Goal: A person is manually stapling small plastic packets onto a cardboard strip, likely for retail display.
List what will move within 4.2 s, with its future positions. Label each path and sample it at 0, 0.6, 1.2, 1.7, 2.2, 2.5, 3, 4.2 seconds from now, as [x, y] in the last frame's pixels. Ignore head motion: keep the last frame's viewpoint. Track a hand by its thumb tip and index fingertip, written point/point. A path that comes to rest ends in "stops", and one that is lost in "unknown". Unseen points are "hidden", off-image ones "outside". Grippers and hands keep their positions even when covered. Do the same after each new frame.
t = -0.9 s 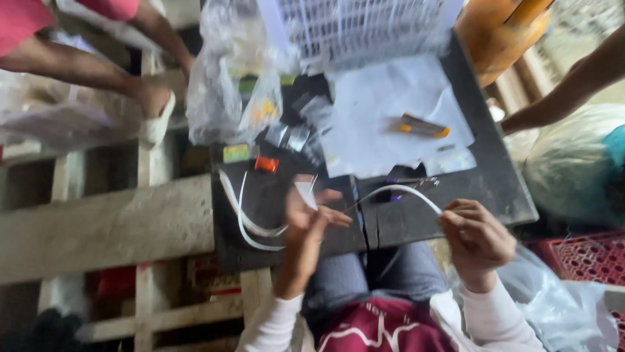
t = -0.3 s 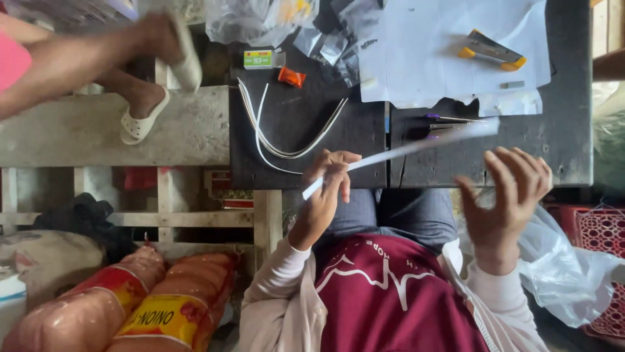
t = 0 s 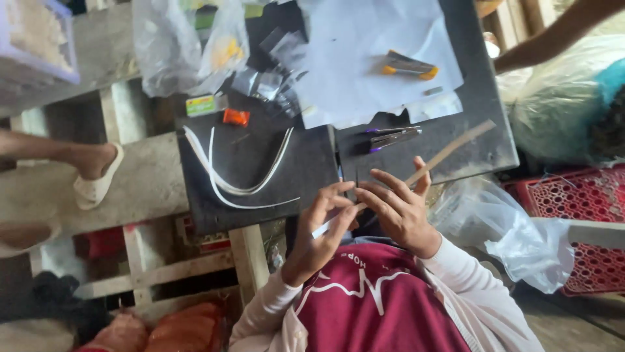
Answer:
long white cardboard strip: [408, 182] [346, 164] [142, 209] [217, 67] [199, 122] [106, 188] [126, 173] [326, 42]
small clear plastic packet: [289, 101] [289, 101] [289, 101] [318, 115] [305, 143] [296, 227] [298, 205] [354, 102]
left hand: [351, 210]/[351, 184] [327, 223]/[333, 221] [237, 224]/[238, 217] [269, 139]/[266, 132] [221, 163]/[222, 153] [187, 202]/[189, 193] [204, 178]/[204, 170] [337, 86]/[343, 90]
right hand: [370, 201]/[355, 190] [357, 117]/[349, 116] [288, 99]/[294, 91] [312, 96]/[310, 89] [309, 141]/[305, 142] [296, 216]/[292, 216] [296, 199]/[292, 195] [351, 79]/[342, 75]

